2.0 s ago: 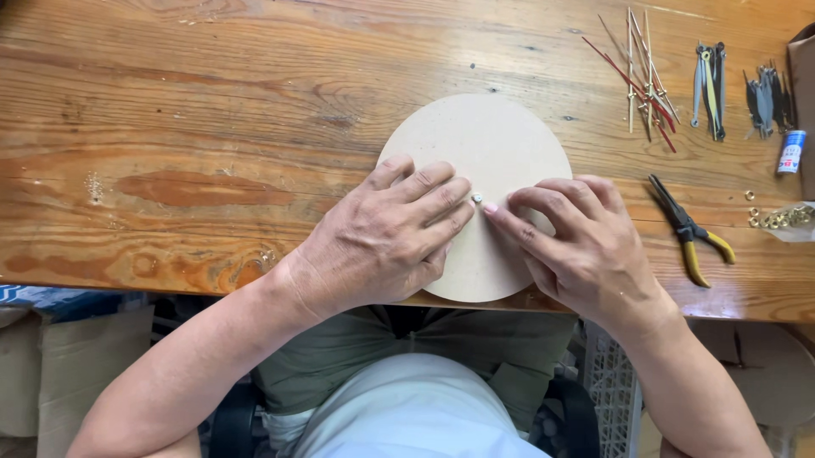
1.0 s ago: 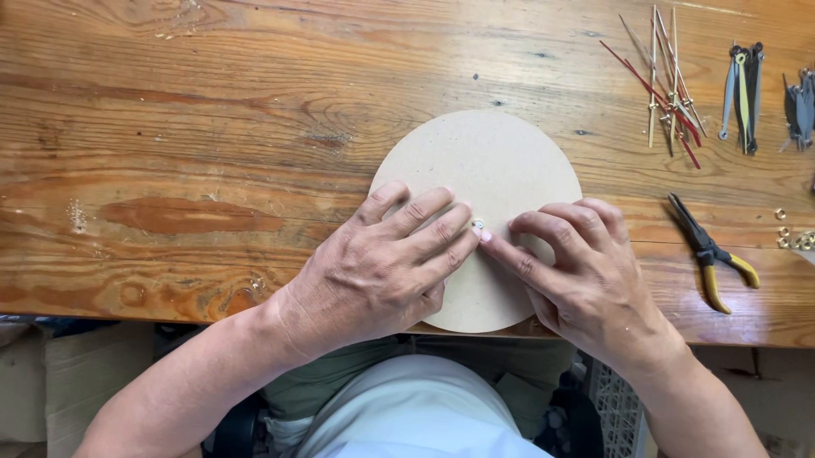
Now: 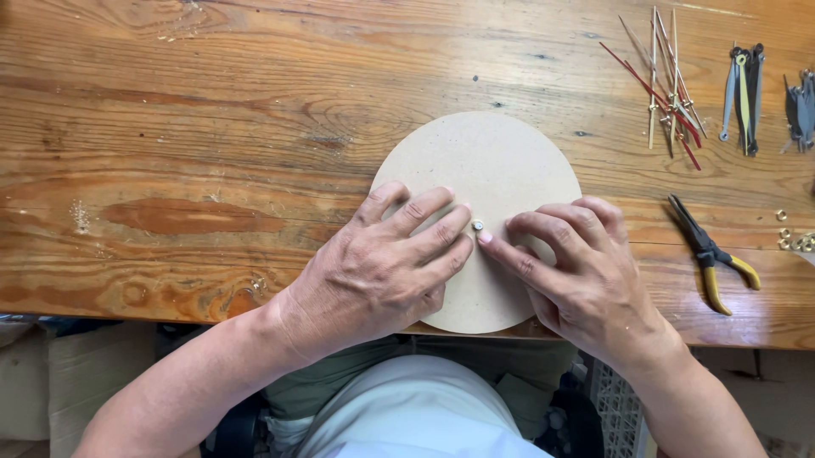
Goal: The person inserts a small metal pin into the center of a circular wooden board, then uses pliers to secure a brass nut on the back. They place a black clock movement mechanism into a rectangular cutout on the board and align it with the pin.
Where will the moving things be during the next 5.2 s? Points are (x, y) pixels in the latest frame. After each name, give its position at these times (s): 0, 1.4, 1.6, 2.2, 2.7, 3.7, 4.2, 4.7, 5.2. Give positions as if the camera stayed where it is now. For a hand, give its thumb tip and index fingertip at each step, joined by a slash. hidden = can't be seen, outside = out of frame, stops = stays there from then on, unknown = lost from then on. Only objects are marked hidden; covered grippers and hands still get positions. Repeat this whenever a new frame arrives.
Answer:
round wooden board: (476, 223) (475, 223) (474, 224) (468, 224) (463, 226) stops
small brass nut: (478, 225) (475, 226) (473, 227) (465, 227) (461, 228) stops
left hand: (442, 260)/(465, 239) (433, 256)/(467, 233) (423, 248)/(464, 228) (414, 236)/(449, 225) (413, 239)/(447, 235) (421, 247)/(447, 238) (421, 245)/(445, 240) (419, 246)/(444, 241) (410, 242)/(442, 234)
right hand: (524, 260)/(485, 238) (530, 254)/(482, 233) (526, 256)/(480, 234) (524, 260)/(479, 233) (513, 260)/(469, 232) (515, 252)/(468, 234) (516, 255)/(468, 235) (503, 257)/(466, 234) (515, 263)/(473, 238)

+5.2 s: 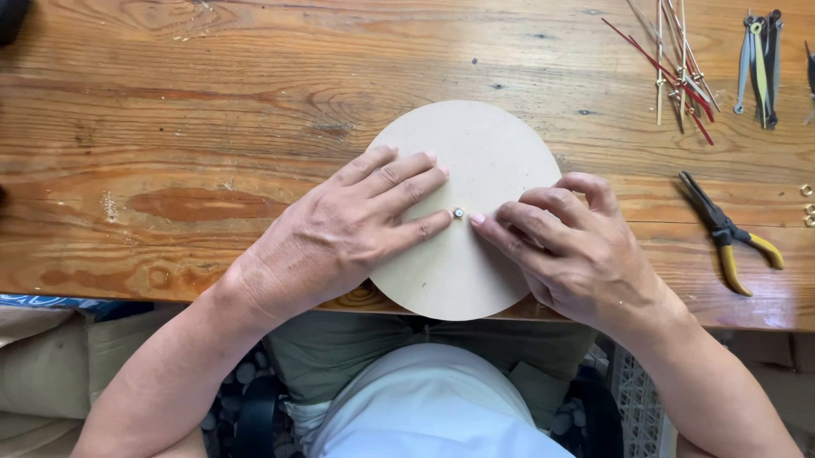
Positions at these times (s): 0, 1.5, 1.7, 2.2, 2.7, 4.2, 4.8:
left hand: (412, 223)/(443, 214) (413, 244)/(445, 223) (414, 244)/(447, 224) (412, 247)/(448, 221) (413, 242)/(446, 223) (422, 245)/(449, 228) (414, 247)/(449, 222)
right hand: (516, 242)/(475, 218) (504, 243)/(468, 222) (503, 242)/(465, 222) (501, 247)/(460, 227) (507, 246)/(458, 225) (520, 251)/(465, 227) (513, 254)/(467, 228)

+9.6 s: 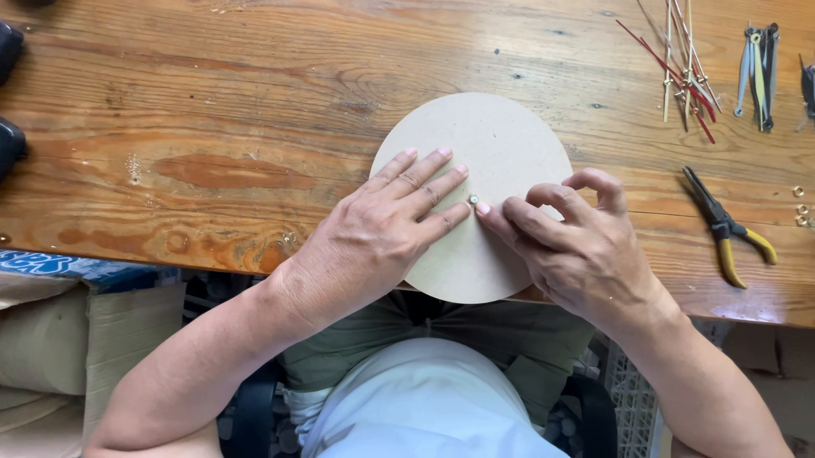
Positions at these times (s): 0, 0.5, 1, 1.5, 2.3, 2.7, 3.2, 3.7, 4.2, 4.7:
left hand: (434, 216)/(465, 206) (435, 223)/(468, 208) (441, 223)/(472, 208) (446, 225)/(466, 205) (453, 233)/(477, 205) (447, 237)/(469, 212) (457, 240)/(465, 203) (453, 242)/(472, 210) (475, 244)/(467, 223) (474, 240)/(469, 199)
right hand: (516, 228)/(482, 204) (518, 227)/(480, 206) (517, 226)/(480, 203) (519, 229)/(481, 211) (527, 230)/(489, 214) (525, 225)/(492, 207) (479, 212)/(501, 203) (527, 212)/(539, 201) (550, 243)/(558, 232) (505, 218)/(483, 203)

